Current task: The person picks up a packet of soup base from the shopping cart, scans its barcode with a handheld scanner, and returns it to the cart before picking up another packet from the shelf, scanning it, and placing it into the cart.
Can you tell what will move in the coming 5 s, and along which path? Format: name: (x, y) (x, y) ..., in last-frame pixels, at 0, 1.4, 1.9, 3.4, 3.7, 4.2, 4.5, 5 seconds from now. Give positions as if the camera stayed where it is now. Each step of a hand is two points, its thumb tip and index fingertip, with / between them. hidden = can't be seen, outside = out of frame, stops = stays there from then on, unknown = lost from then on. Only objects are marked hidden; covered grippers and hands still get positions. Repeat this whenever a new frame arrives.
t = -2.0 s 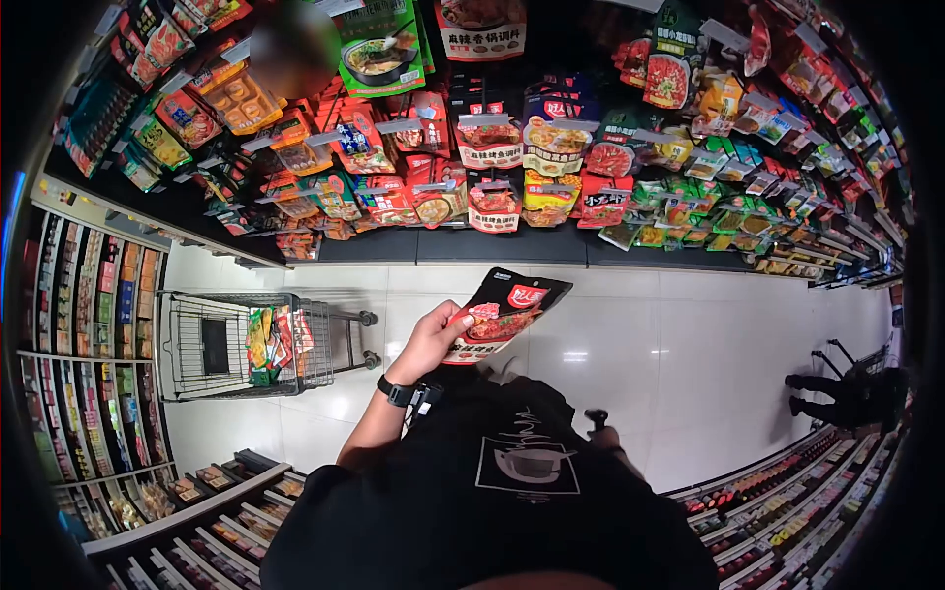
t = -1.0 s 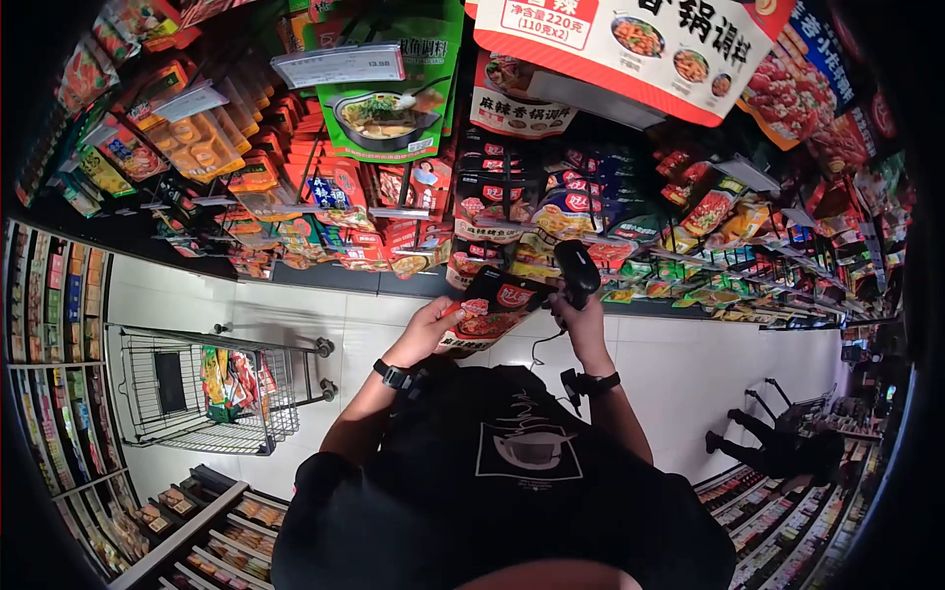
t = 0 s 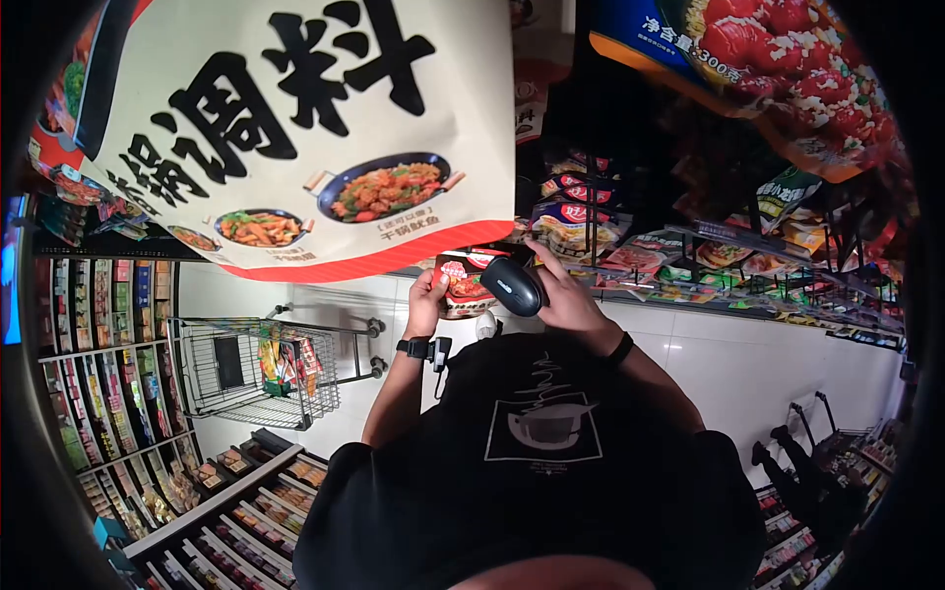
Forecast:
red and black seasoning packet: (470, 280) (475, 266) (478, 234) stops
black handheld barcode scanner: (512, 285) (511, 295) (526, 308) (572, 325) (538, 362) (443, 377) (408, 365) (343, 364)
left hand: (444, 276)/(450, 277) (443, 250)/(449, 254) (438, 250)/(437, 245) (466, 442)/(464, 439) (445, 474)/(447, 473) (464, 505)/(466, 503) (457, 503)/(461, 502) (365, 517)/(368, 515)
right hand: (541, 302)/(533, 277) (537, 312)/(530, 277) (554, 325)/(551, 306) (586, 337)/(589, 336) (549, 377)/(556, 372) (459, 382)/(464, 378) (421, 371)/(425, 366) (355, 374)/(358, 370)

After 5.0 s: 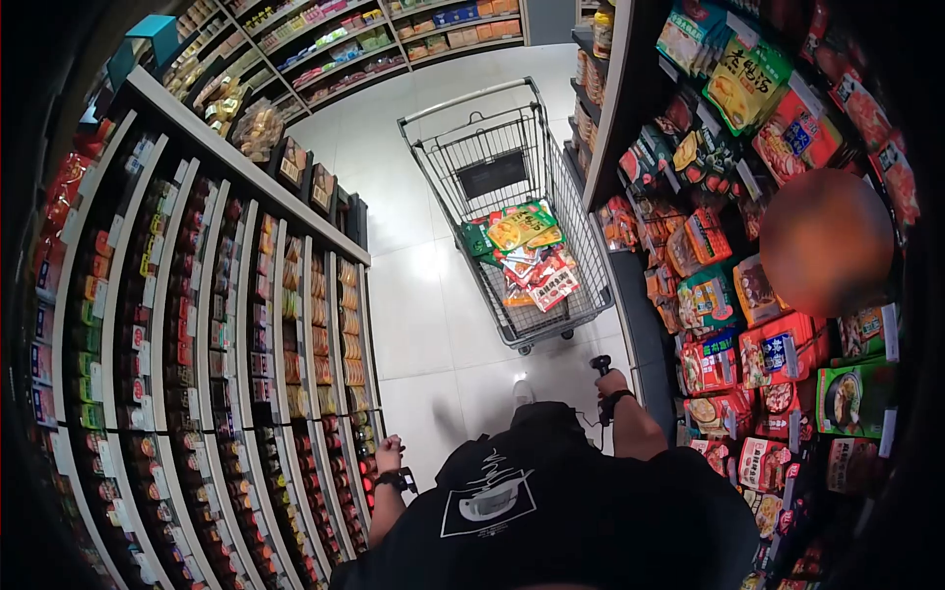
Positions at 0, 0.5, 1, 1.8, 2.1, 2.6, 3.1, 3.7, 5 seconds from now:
black handheld barcode scanner: (601, 364) (598, 383) (584, 410) (566, 392) (548, 405) (544, 440) (543, 460) (627, 427) (564, 462)
metal shopping cart: (509, 224) (509, 224) (509, 224) (509, 224) (509, 224) (509, 224) (509, 224) (516, 217) (533, 241)
left hand: (397, 438)/(398, 437) (416, 440)/(415, 440) (403, 327)/(405, 328) (406, 370)/(408, 371) (427, 328)/(429, 330) (460, 320)/(462, 320) (451, 299)/(452, 294) (497, 326)/(499, 323) (515, 317)/(520, 308)
right hand: (598, 383)/(602, 384) (594, 400)/(598, 399) (570, 424)/(575, 429) (559, 411)/(567, 412) (537, 426)/(552, 423) (532, 454)/(544, 456) (527, 469)/(529, 474) (614, 439)/(619, 441) (547, 470)/(553, 472)

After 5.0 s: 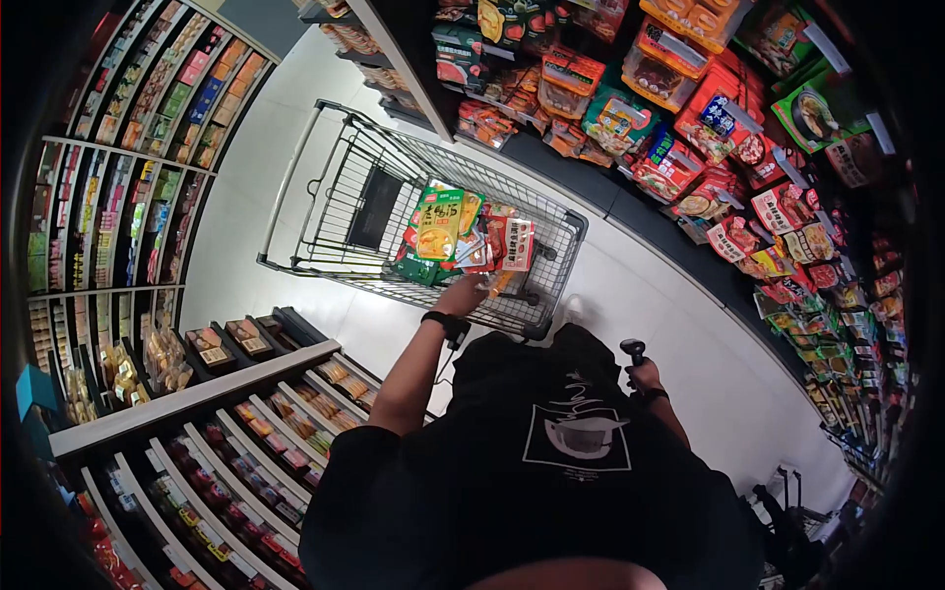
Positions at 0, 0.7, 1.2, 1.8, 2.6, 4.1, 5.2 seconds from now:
black handheld barcode scanner: (633, 351) hidden hidden (670, 380) (678, 217) (683, 248) (596, 131)
metal shopping cart: (431, 224) (431, 224) (431, 224) (431, 224) (431, 224) (384, 213) (311, 185)
green and yellow soup base packet: (440, 223) (441, 220) (440, 216) (434, 220) (646, 276) (624, 274) (532, 160)
left hand: (488, 293)/(484, 280) (470, 248)/(465, 245) (459, 248)/(451, 241) (412, 240)/(406, 235) (628, 301)/(627, 296) (430, 285)/(419, 271) (409, 204)/(389, 175)
right hand: (627, 369)/(633, 365) (600, 476)/(604, 481) (594, 496)/(598, 501) (658, 400)/(665, 401) (656, 245)/(673, 247) (655, 278)/(667, 267) (572, 173)/(580, 148)

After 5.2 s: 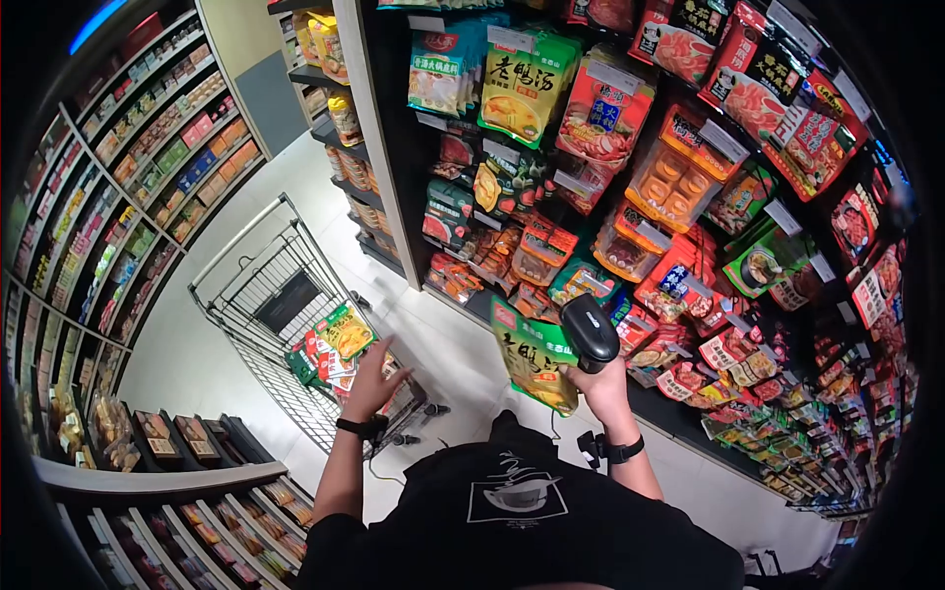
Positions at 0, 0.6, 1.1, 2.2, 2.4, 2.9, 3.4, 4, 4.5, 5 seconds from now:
black handheld barcode scanner: (589, 332) (627, 264) (629, 261) (572, 175) (578, 182) (583, 179) (584, 180) (582, 197) (564, 218) (534, 285)
metal shopping cart: (313, 332) (409, 127) stops
green and yellow soup base packet: (536, 355) (554, 270) (518, 178) (508, 98) (513, 92) (518, 97) stops
left hand: (408, 372)/(391, 340) (533, 281)/(527, 275) (498, 177)/(494, 179) (489, 96)/(484, 97) (492, 89)/(487, 89) (498, 93)/(490, 94) (505, 87)/(499, 86) (484, 102)/(474, 95) (436, 184)/(434, 183) (390, 320)/(375, 309)
right hand: (567, 367)/(575, 345) (617, 289)/(618, 273) (626, 279)/(623, 269) (578, 190)/(579, 177) (586, 194)/(587, 190) (590, 189)/(588, 180) (592, 194)/(592, 182) (592, 214)/(593, 203) (583, 232)/(580, 227) (551, 299)/(552, 293)

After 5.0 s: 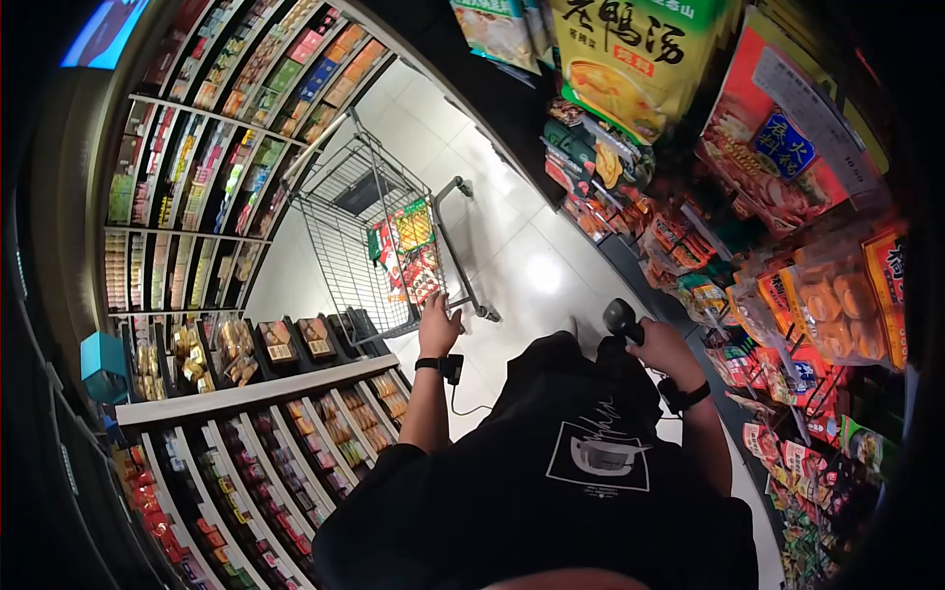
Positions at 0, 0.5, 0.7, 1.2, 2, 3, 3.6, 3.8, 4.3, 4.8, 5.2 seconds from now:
black handheld barcode scanner: (622, 320) (654, 437) (630, 473) (615, 493) hidden hidden (631, 549) (677, 545) (675, 556) (696, 558) (705, 551)
metal shopping cart: (381, 236) (373, 240) (370, 245) (373, 247) (447, 282) stops
left hand: (457, 310)/(445, 294) (404, 341)/(390, 323) (401, 347)/(389, 330) (404, 342)/(396, 331) (509, 439)/(511, 428) (541, 443)/(541, 439) (613, 428)/(613, 419) (639, 412)/(639, 404) (606, 433)/(603, 425) (614, 528)/(607, 520) (616, 550)/(614, 543)
right hand: (631, 349)/(641, 337) (637, 449)/(638, 454) (614, 485)/(616, 488) (598, 504)/(602, 505) (551, 542)/(555, 543) (553, 549)/(555, 550) (618, 554)/(620, 556) (660, 551)/(659, 552) (660, 562)/(661, 565) (685, 566)/(684, 566) (694, 560)/(694, 559)

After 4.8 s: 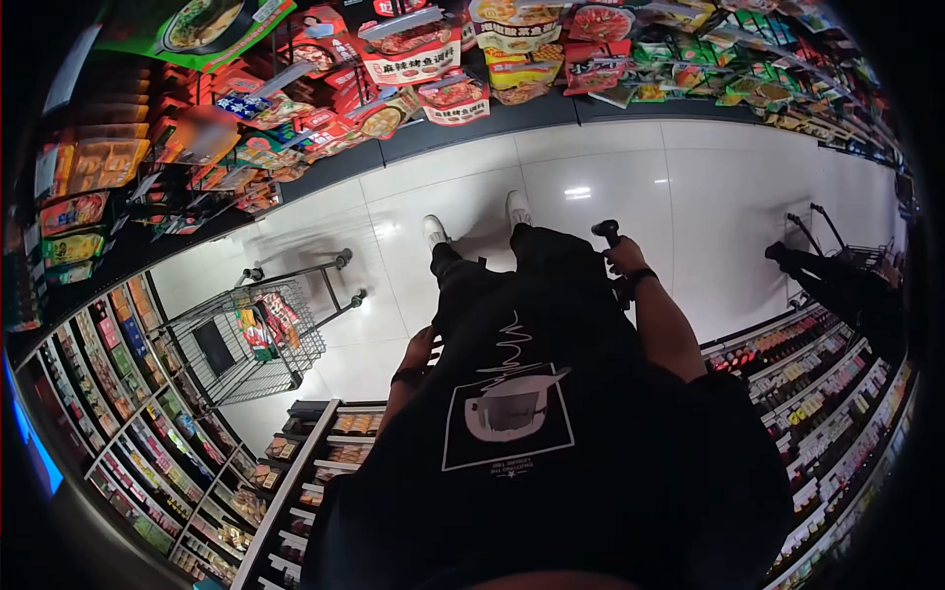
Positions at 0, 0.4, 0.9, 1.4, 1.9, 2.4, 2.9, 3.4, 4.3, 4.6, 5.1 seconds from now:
black handheld barcode scanner: (607, 232) (603, 215) (581, 214) (564, 206) (576, 201) (588, 201) (575, 182) (572, 182) (414, 205) (350, 217) (346, 212)
left hand: (435, 326)/(439, 325) (448, 340)/(456, 335) (424, 356)/(426, 351) (421, 367)/(422, 362) (435, 363)/(436, 359) (449, 368)/(450, 365) (461, 372)/(462, 369) (476, 371)/(476, 368) (426, 379)/(431, 377) (381, 379)/(385, 376) (305, 388)/(309, 385)
right hand: (607, 252)/(611, 253) (605, 236)/(609, 235) (580, 236)/(585, 234) (563, 228)/(569, 227) (574, 223)/(581, 221) (590, 223)/(595, 220) (580, 205)/(584, 199) (578, 203)/(583, 200) (432, 215)/(435, 207) (367, 229)/(374, 222) (360, 224)/(364, 213)

